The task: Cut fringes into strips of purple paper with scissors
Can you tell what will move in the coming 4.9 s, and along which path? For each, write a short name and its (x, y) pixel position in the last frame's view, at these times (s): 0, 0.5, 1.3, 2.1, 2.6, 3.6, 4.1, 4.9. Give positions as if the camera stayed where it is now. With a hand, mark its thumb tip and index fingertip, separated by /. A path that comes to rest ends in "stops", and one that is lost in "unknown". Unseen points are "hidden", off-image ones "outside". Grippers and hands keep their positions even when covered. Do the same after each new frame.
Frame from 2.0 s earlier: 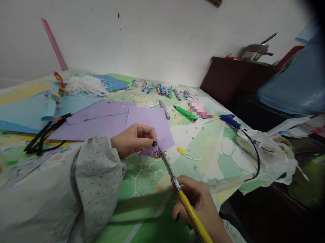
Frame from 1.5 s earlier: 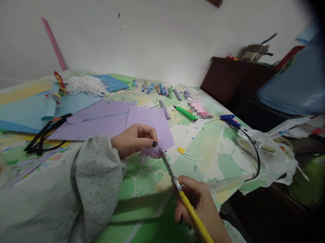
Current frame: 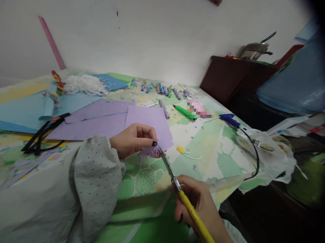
right hand: (166, 220)/(178, 200) (164, 216)/(178, 200) (162, 214)/(177, 201) (162, 213)/(176, 201) (162, 214)/(177, 201) (167, 223)/(180, 202) (166, 222)/(179, 200) (164, 220)/(179, 200)

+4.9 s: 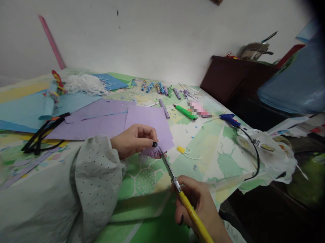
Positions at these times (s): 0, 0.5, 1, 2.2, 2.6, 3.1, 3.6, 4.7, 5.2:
right hand: (164, 220)/(179, 200) (164, 218)/(178, 201) (164, 214)/(177, 201) (163, 210)/(175, 200) (163, 212)/(177, 201) (168, 220)/(177, 200) (174, 217)/(177, 199) (166, 215)/(177, 202) (164, 214)/(177, 201)

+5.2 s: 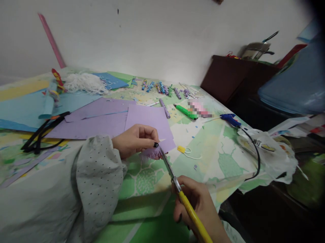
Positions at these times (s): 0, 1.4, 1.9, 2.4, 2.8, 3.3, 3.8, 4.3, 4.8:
right hand: (165, 214)/(177, 201) (163, 212)/(176, 200) (166, 222)/(178, 201) (165, 223)/(178, 201) (166, 220)/(177, 201) (165, 220)/(179, 201) (165, 218)/(177, 201) (164, 217)/(178, 201) (164, 214)/(176, 201)

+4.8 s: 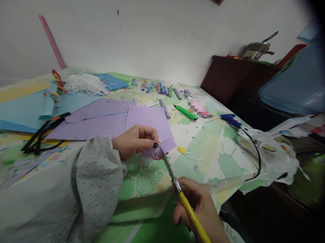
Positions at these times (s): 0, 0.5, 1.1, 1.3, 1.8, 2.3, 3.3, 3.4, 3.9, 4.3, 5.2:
right hand: (164, 215)/(177, 202) (164, 211)/(177, 203) (165, 219)/(177, 202) (164, 220)/(176, 201) (169, 224)/(178, 202) (168, 220)/(179, 201) (168, 212)/(176, 200) (167, 215)/(177, 202) (164, 215)/(179, 202) (167, 221)/(178, 203) (168, 220)/(179, 203)

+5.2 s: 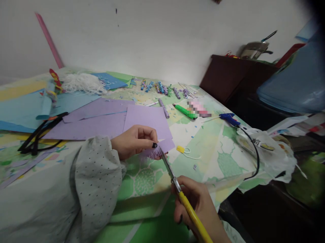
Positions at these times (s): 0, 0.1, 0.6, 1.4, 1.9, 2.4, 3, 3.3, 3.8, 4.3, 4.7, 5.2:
right hand: (167, 219)/(178, 203) (168, 215)/(177, 201) (163, 215)/(176, 201) (165, 223)/(177, 202) (165, 225)/(177, 202) (166, 223)/(178, 201) (166, 223)/(178, 202) (163, 217)/(177, 201) (162, 216)/(177, 202) (161, 215)/(176, 202) (165, 223)/(177, 203) (169, 222)/(177, 202)

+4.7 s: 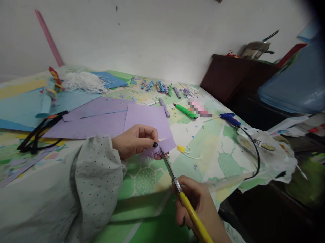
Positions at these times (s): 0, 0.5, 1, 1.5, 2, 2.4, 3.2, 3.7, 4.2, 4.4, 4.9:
right hand: (166, 223)/(178, 203) (170, 222)/(177, 201) (166, 222)/(178, 202) (165, 223)/(178, 201) (164, 219)/(179, 202) (162, 219)/(179, 203) (163, 214)/(179, 202) (164, 222)/(177, 202) (171, 221)/(177, 201) stops

